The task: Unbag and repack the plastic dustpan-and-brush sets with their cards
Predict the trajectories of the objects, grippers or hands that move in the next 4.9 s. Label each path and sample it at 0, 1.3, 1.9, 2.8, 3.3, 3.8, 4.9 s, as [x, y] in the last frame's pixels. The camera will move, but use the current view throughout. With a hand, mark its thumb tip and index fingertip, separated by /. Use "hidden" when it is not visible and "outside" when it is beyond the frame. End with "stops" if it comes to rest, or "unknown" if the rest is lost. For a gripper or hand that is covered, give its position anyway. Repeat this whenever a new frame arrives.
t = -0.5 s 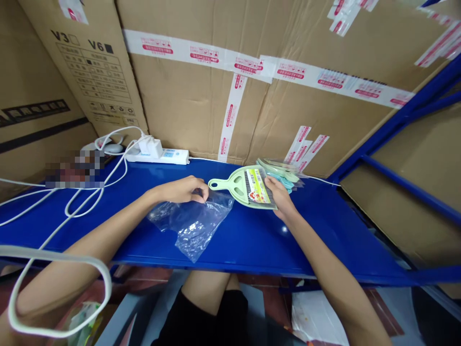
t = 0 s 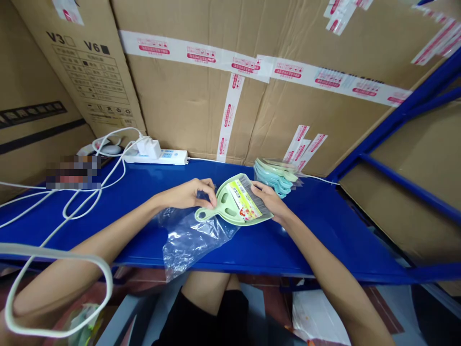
green dustpan-and-brush set: [235, 202] [220, 217] [241, 184] [234, 184] [230, 182] [231, 193] [230, 181]
clear plastic bag: [194, 235] [207, 230] [233, 185] [229, 183] [231, 184] [234, 196] [234, 184]
yellow printed label card: [243, 200] [231, 217] [253, 185] [245, 186] [243, 186] [243, 201] [243, 185]
left hand: [216, 207]/[217, 206] [229, 203]/[227, 205] [205, 164]/[201, 173] [205, 169]/[205, 172] [201, 168]/[201, 170] [206, 169]/[204, 173] [203, 165]/[201, 169]
right hand: [248, 186]/[244, 183] [236, 196]/[232, 192] [265, 175]/[263, 174] [262, 179]/[261, 177] [264, 181]/[264, 175] [266, 174]/[262, 179] [256, 182]/[258, 178]

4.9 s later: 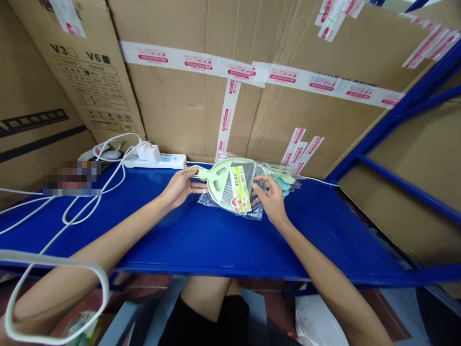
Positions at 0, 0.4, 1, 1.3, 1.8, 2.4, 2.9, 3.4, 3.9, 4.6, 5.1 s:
green dustpan-and-brush set: [226, 185] [227, 188] [228, 186] [228, 186] [243, 180] [285, 164] [273, 167] stops
clear plastic bag: [230, 187] [233, 191] [234, 191] [236, 191] [248, 180] [283, 164] [271, 166] stops
yellow printed label card: [240, 188] [240, 193] [241, 188] [242, 187] [259, 181] hidden hidden hidden hidden hidden hidden
left hand: [200, 169]/[198, 173] [202, 172]/[202, 175] [201, 174]/[201, 176] [202, 174]/[201, 177] [210, 175]/[214, 180] [213, 180]/[217, 184] [213, 184]/[216, 189] [215, 186]/[217, 189] [216, 189]/[217, 190] [215, 190]/[216, 189] [215, 187]/[214, 188]
right hand: [252, 185]/[255, 181] [245, 195]/[242, 185] [254, 184]/[257, 179] [258, 178]/[263, 177] [265, 178]/[270, 166] [285, 157]/[278, 158] [284, 165]/[290, 164] [281, 177]/[282, 173] [278, 180]/[285, 175] [275, 183]/[288, 169] [281, 176]/[286, 171]

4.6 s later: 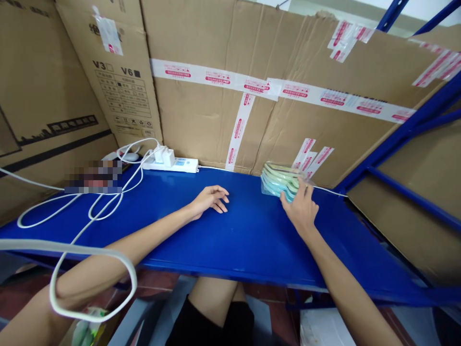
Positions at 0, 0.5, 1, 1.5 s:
left hand: [227, 194]/[228, 194] [228, 192]/[226, 192] [233, 212]/[236, 202] [233, 225]/[244, 208]
right hand: [285, 191]/[299, 177] [292, 184]/[296, 179] [294, 193]/[297, 185] [262, 218]/[256, 218]

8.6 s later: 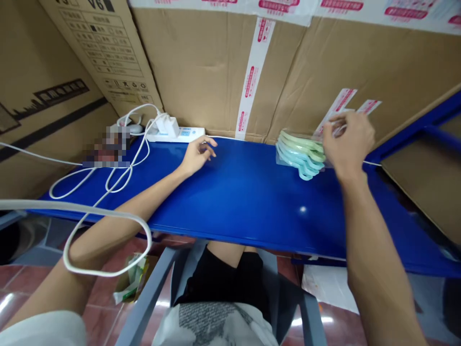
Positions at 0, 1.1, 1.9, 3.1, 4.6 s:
green dustpan-and-brush set: [301, 144] [317, 130] [278, 149] [273, 155] [304, 133]
clear plastic bag: [298, 142] [306, 127] [268, 150] [263, 157] [292, 129]
yellow printed label card: hidden hidden [247, 139] [242, 148] [254, 187]
left hand: [216, 150]/[216, 144] [224, 156]/[222, 153] [229, 152]/[231, 148] [231, 167]/[235, 167] [244, 187]/[246, 181]

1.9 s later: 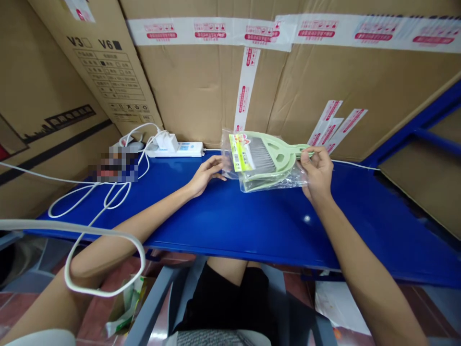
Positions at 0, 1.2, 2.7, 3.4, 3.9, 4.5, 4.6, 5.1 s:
green dustpan-and-brush set: [270, 160] [266, 166] [294, 144] [257, 162] [254, 162] [253, 163] [252, 165] [247, 167]
clear plastic bag: [261, 161] [257, 169] [283, 141] [243, 162] [241, 162] [242, 164] [241, 166] [237, 169]
yellow printed label card: [241, 152] [236, 160] [248, 198] [250, 203] stops
left hand: [224, 165]/[227, 160] [227, 179]/[232, 179] [241, 199]/[243, 192] [212, 154]/[208, 147] [223, 165]/[221, 158] [223, 166]/[214, 144] [224, 166]/[217, 152] [221, 164]/[215, 155]
right hand: [300, 153]/[304, 155] [292, 158]/[297, 160] [325, 149]/[331, 153] [285, 163]/[292, 161] [282, 164]/[290, 162] [282, 165]/[289, 163] [281, 165]/[289, 163] [276, 169]/[282, 167]

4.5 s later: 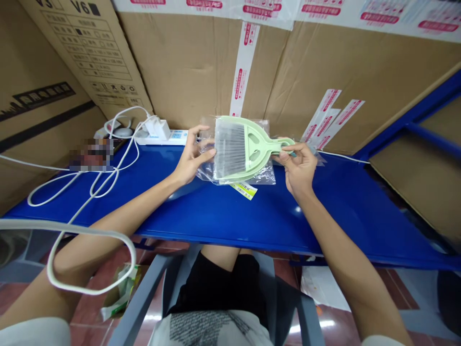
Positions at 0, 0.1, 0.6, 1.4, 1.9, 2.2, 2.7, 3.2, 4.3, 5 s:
green dustpan-and-brush set: [249, 150] [247, 152] [242, 155] [238, 159] [230, 142] [219, 135] [220, 133] [218, 132] hidden [231, 148]
clear plastic bag: [236, 151] [236, 154] [232, 156] [232, 160] [229, 145] [219, 139] [221, 139] [265, 102] [234, 126] [164, 168]
left hand: [218, 154]/[208, 130] [218, 154]/[211, 139] [215, 152]/[209, 142] [221, 157]/[223, 149] [214, 149]/[215, 143] [210, 145]/[209, 142] [208, 142]/[207, 141] [203, 141]/[203, 133] [211, 134]/[214, 135] [169, 153]/[168, 145]
right hand: [277, 153]/[285, 151] [277, 153]/[285, 152] [272, 158]/[278, 155] [272, 159]/[277, 156] [252, 106]/[266, 109] [234, 129]/[253, 129] [240, 130]/[247, 134] [293, 77]/[289, 94] [259, 97]/[258, 96] [211, 164]/[204, 164]

